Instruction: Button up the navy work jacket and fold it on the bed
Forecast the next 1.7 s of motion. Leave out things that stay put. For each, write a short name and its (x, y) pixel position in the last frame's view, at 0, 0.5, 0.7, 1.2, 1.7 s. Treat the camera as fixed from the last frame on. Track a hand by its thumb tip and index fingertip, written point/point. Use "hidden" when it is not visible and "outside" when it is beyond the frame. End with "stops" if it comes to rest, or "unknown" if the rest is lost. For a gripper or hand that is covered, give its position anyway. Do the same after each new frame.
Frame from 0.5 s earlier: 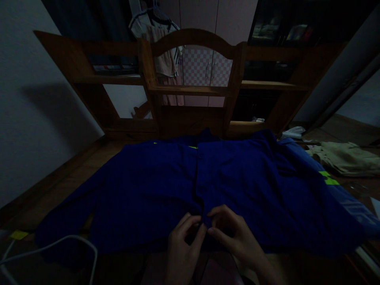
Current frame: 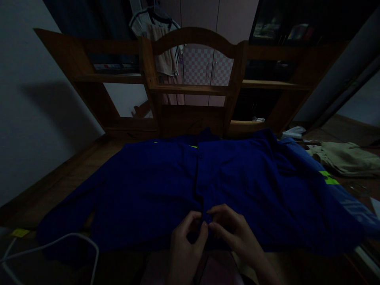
left hand: (207, 222)/(207, 220) (207, 222)/(209, 222) (203, 219)/(206, 226) (196, 218)/(199, 223) (193, 230)/(194, 229)
right hand: (211, 224)/(208, 215) (212, 222)/(208, 215) (211, 222)/(205, 216) (206, 224)/(201, 217) (211, 232)/(203, 217)

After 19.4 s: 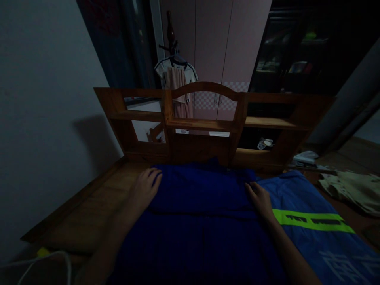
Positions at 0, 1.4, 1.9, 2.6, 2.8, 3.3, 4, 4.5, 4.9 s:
right hand: (247, 185)/(247, 185) (248, 187)/(249, 190) (249, 180)/(252, 175) (224, 181)/(224, 178) (225, 178)/(225, 176) (225, 175)/(225, 175) (231, 172)/(229, 172) (225, 176)/(225, 174) (227, 174)/(226, 174)

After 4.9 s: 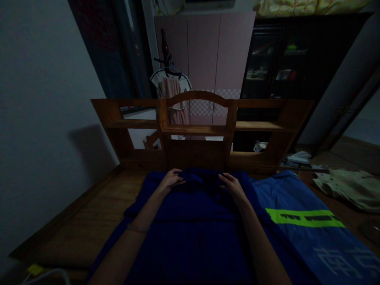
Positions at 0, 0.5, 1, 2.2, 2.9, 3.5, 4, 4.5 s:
left hand: (184, 178)/(183, 172) (178, 181)/(179, 177) (184, 172)/(184, 171) (180, 171)/(182, 168) (189, 185)/(186, 180) (194, 178)/(191, 176) (198, 183)/(193, 178) (193, 178)/(190, 176)
right hand: (221, 177)/(220, 176) (227, 173)/(226, 175) (226, 174)/(225, 175) (230, 175)/(230, 167) (220, 180)/(221, 181) (221, 181)/(225, 170) (222, 181)/(226, 168) (224, 180)/(227, 169)

